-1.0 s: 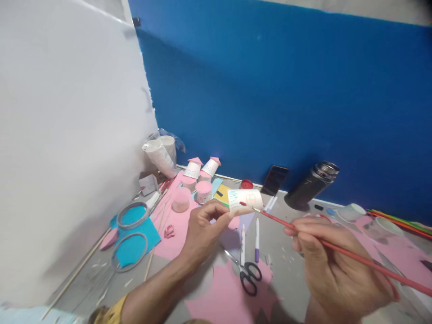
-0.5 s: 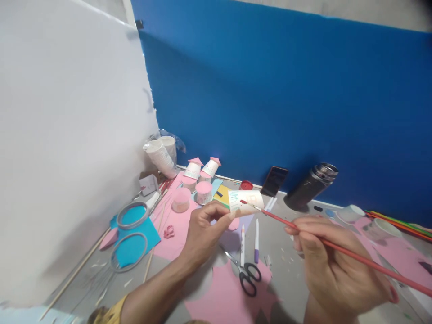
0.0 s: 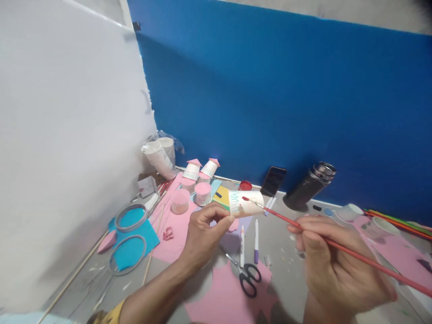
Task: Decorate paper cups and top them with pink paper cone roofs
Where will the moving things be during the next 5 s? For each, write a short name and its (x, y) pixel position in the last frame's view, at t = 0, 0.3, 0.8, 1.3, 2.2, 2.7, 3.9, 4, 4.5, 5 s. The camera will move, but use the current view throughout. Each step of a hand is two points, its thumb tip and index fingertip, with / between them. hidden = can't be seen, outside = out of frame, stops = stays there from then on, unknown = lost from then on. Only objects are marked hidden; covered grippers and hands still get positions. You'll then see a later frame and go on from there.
white decorated paper cup: (246, 203) (247, 204) (248, 204) (250, 206) (253, 212) (252, 217) (242, 224) (242, 224) (237, 223) (228, 217)
long red paintbrush: (331, 242) (332, 242) (334, 243) (336, 243) (351, 246) (360, 247) (358, 246) (358, 247) (358, 248) (354, 248)
left hand: (231, 218)/(230, 225) (232, 219)/(232, 226) (233, 220)/(233, 227) (232, 219)/(234, 223) (232, 219)/(233, 221) (232, 219)/(233, 221) (233, 218)/(230, 219) (233, 219)/(231, 218) (234, 220)/(230, 217) (229, 216)/(226, 210)
right hand: (304, 230)/(304, 232) (305, 229)/(303, 230) (299, 227)/(296, 229) (306, 227)/(303, 227) (317, 226)/(315, 228) (338, 233)/(326, 232) (337, 235)/(326, 236) stops

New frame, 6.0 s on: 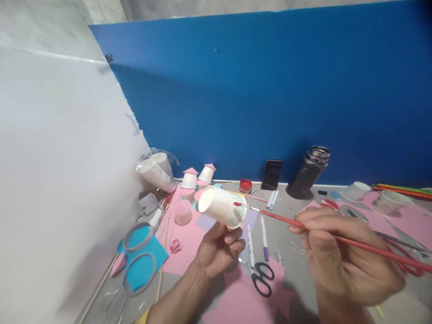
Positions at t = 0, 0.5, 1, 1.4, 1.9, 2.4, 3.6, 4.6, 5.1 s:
white decorated paper cup: (223, 206) (224, 203) (228, 201) (230, 200) (232, 198) (230, 202) (229, 207) hidden hidden
long red paintbrush: (331, 236) (325, 234) (325, 233) (328, 233) (332, 238) (329, 231) (334, 235) (323, 240) (317, 243)

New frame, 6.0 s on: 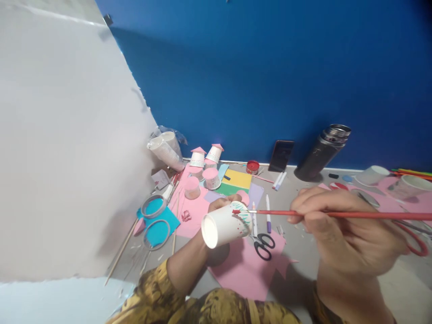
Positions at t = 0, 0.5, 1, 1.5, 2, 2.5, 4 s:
white decorated paper cup: (226, 224) (234, 226) (248, 178) (230, 176) (233, 177) (234, 178) (236, 179)
long red paintbrush: (327, 214) (311, 211) (302, 208) (295, 207) (294, 208) stops
left hand: (234, 197)/(230, 209) (235, 203)/(231, 209) (243, 193)/(238, 198) (232, 191)/(231, 196) stops

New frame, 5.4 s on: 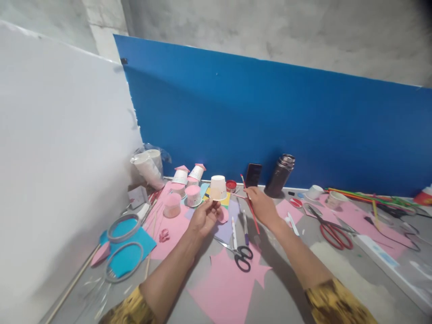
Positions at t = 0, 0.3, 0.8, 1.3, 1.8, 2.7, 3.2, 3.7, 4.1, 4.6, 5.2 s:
white decorated paper cup: (218, 187) (215, 187) (212, 186) (213, 187) (218, 189) (228, 200) (237, 212) (233, 209) (241, 204) (230, 195) (223, 193)
long red paintbrush: (250, 203) (251, 184) (240, 163) stops
left hand: (214, 200)/(212, 201) (211, 198)/(209, 198) (207, 198)/(205, 196) (207, 199)/(205, 198) (211, 200)/(210, 197) (221, 207)/(220, 205) (230, 215)/(228, 212) (228, 213)/(227, 211) (233, 211)/(233, 212) (219, 202)/(221, 203) (219, 201)/(216, 202)
right hand: (249, 197)/(243, 191) (247, 184)/(243, 183) (233, 171)/(235, 167) (231, 173)/(234, 169) (232, 207)/(239, 212) (239, 220)/(244, 230) (246, 216)/(245, 220) (247, 216)/(246, 221) (246, 214)/(247, 219) (263, 208)/(266, 217) (247, 218)/(249, 226)

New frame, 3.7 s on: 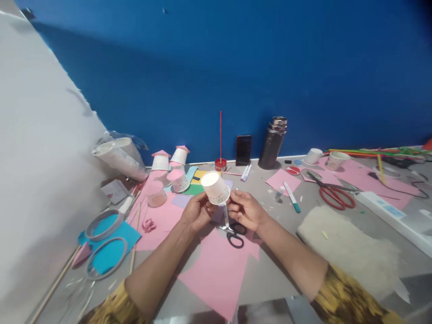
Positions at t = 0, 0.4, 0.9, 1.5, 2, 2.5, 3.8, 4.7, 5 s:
white decorated paper cup: (215, 188) (224, 181) (212, 174) (203, 172) (188, 160) (186, 176) (211, 188) stops
pink paper cone: (213, 196) (213, 196) (213, 196) (213, 196) (213, 196) (210, 190) (233, 180) (226, 196) (226, 196)
white glue tube: (280, 193) (280, 193) (280, 193) (280, 193) (280, 193) (280, 193) (280, 193) (269, 181) (239, 175)
left hand: (212, 193)/(210, 191) (216, 190)/(215, 191) (201, 183)/(202, 183) (201, 181)/(197, 184) (185, 173)/(183, 176) (184, 185)/(181, 189) (202, 196)/(200, 198) (204, 196)/(201, 197) (202, 193)/(201, 196)
right hand: (230, 193)/(231, 198) (230, 191)/(233, 196) (253, 182)/(256, 190) (238, 195)/(241, 202) (236, 194)/(235, 194) (207, 189)/(212, 192) (237, 176)/(242, 182) (263, 185)/(265, 186) (235, 179)/(235, 170)

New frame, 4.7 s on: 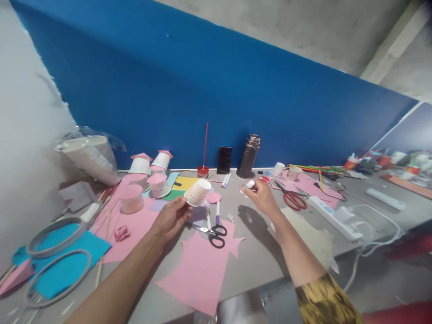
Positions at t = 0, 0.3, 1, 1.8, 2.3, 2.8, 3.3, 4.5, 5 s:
white decorated paper cup: (198, 192) (196, 193) (200, 199) (196, 194) (192, 193) (199, 200) (197, 202) (200, 207) (201, 205)
white glue tube: (248, 186) (224, 179) (217, 181) (221, 180) (213, 187) (217, 181) (214, 189) (214, 191) (221, 182)
left hand: (190, 199)/(187, 200) (188, 196)/(186, 199) (190, 196)/(189, 199) (187, 195)/(185, 198) (184, 193)/(183, 200) (190, 197)/(189, 204) (191, 200)/(189, 206) (194, 204)/(192, 208) (194, 201)/(192, 208)
right hand: (243, 189)/(245, 190) (221, 182)/(221, 175) (209, 184)/(211, 182) (213, 181)/(216, 182) (204, 191)/(207, 191) (209, 183)/(212, 182) (206, 193)/(208, 192) (206, 196)/(207, 194) (214, 184)/(216, 185)

